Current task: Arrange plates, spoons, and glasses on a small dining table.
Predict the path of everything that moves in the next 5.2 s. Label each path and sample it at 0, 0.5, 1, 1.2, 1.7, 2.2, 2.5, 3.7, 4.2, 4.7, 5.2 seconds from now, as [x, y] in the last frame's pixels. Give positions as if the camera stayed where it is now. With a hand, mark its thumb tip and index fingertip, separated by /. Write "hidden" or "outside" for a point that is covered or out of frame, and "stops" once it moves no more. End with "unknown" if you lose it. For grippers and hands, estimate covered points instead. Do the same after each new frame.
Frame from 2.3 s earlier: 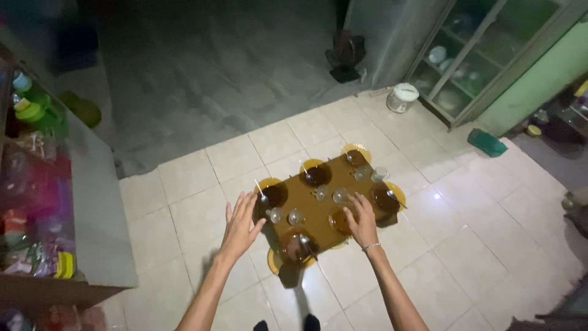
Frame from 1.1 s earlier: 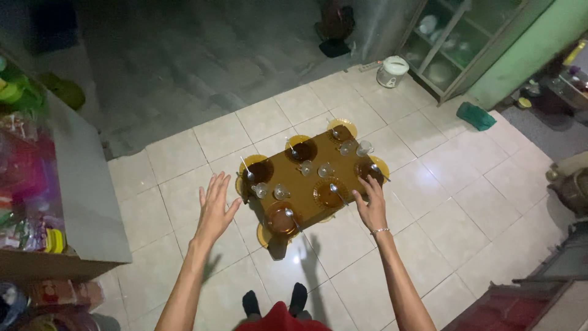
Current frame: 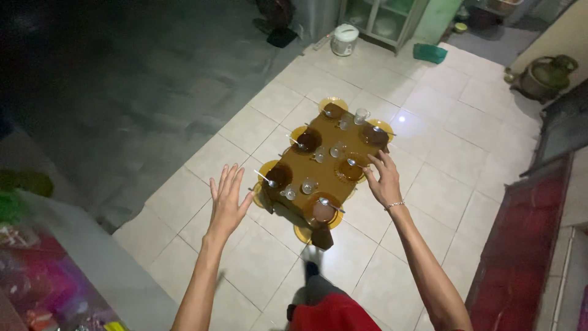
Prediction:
left hand: [254, 193]/[245, 169] [274, 165]/[270, 141] [282, 141]/[283, 119] [283, 136]/[286, 116] [274, 132]/[282, 113] [262, 139]/[269, 120] [253, 152]/[262, 131] [226, 108]/[237, 91] [228, 74]/[240, 58] [265, 68]/[280, 56] [301, 58]/[319, 49]
right hand: [365, 169]/[367, 155] [362, 157]/[368, 146] [358, 150]/[366, 137] [356, 154]/[365, 143] [334, 159]/[344, 151] [333, 177]/[345, 167] [331, 185]/[343, 177] [313, 166]/[325, 159] [301, 137]/[315, 131] [321, 126]/[337, 125] [336, 128]/[351, 129]

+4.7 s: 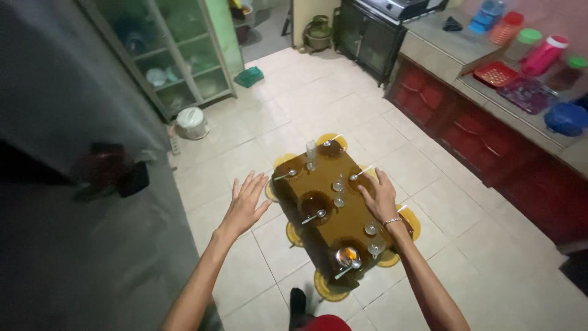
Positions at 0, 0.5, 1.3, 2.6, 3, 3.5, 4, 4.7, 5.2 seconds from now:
left hand: [271, 202]/[269, 178] [285, 159]/[288, 138] [291, 140]/[302, 124] [258, 147]/[273, 133] [253, 145]/[266, 132] [253, 145]/[266, 132] [248, 140]/[261, 127] [248, 150]/[262, 139] [252, 168]/[268, 156]
right hand: [359, 187]/[363, 173] [373, 175]/[382, 163] [350, 188]/[366, 183] [303, 203]/[321, 201] [300, 202]/[317, 202] [295, 201]/[312, 201] [291, 201]/[308, 200] [291, 223]/[308, 225] [288, 253]/[306, 257]

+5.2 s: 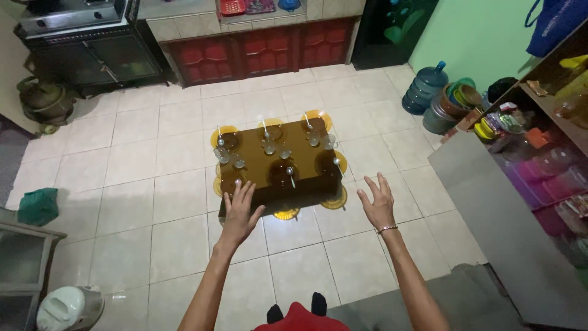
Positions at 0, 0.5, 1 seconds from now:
left hand: [265, 206]/[256, 185] [253, 205]/[241, 186] [235, 209]/[221, 191]
right hand: [359, 191]/[364, 177] [338, 178]/[342, 165] [308, 179]/[307, 163]

